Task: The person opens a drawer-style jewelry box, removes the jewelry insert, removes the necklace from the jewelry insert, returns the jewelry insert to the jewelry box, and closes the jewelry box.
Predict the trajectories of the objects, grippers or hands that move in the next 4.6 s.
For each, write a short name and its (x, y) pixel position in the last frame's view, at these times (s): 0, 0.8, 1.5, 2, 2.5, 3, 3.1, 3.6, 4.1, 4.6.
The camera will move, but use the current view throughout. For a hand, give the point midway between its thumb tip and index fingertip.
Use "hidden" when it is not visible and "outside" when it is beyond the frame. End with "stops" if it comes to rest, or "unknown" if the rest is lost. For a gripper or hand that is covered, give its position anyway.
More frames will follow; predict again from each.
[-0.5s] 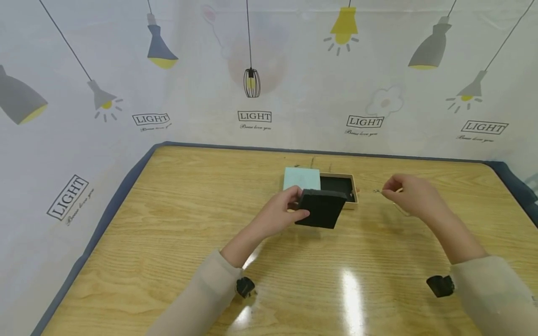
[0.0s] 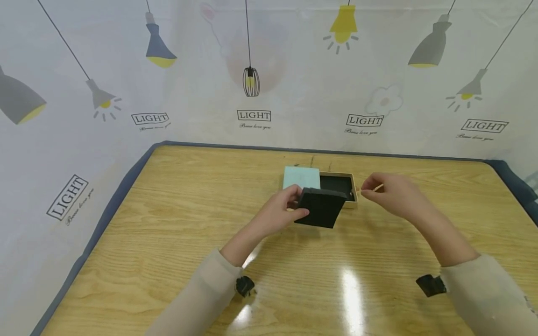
black foam jewelry insert: (321, 207) (320, 208) (319, 210) (320, 211) (325, 209) (329, 203) (330, 202) (332, 198) (334, 191) (338, 183)
left hand: (308, 205) (307, 205) (308, 206) (308, 207) (308, 206) (309, 204) (308, 204) (306, 201) (303, 196) (299, 188)
right hand: (357, 191) (334, 189) (328, 196) (326, 201) (330, 198) (336, 191) (337, 191) (339, 187) (343, 181) (348, 175)

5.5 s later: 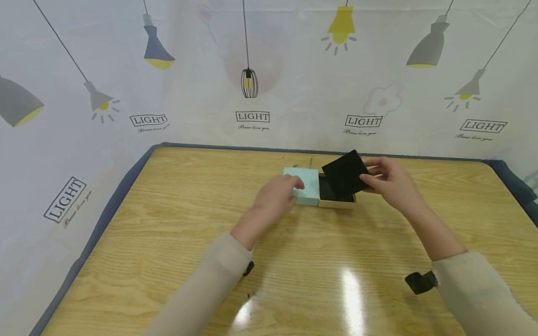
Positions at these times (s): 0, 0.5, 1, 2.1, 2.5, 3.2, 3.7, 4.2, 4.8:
black foam jewelry insert: (346, 175) (347, 176) (338, 183) (337, 186) stops
right hand: (358, 170) (357, 172) (348, 177) (347, 184) stops

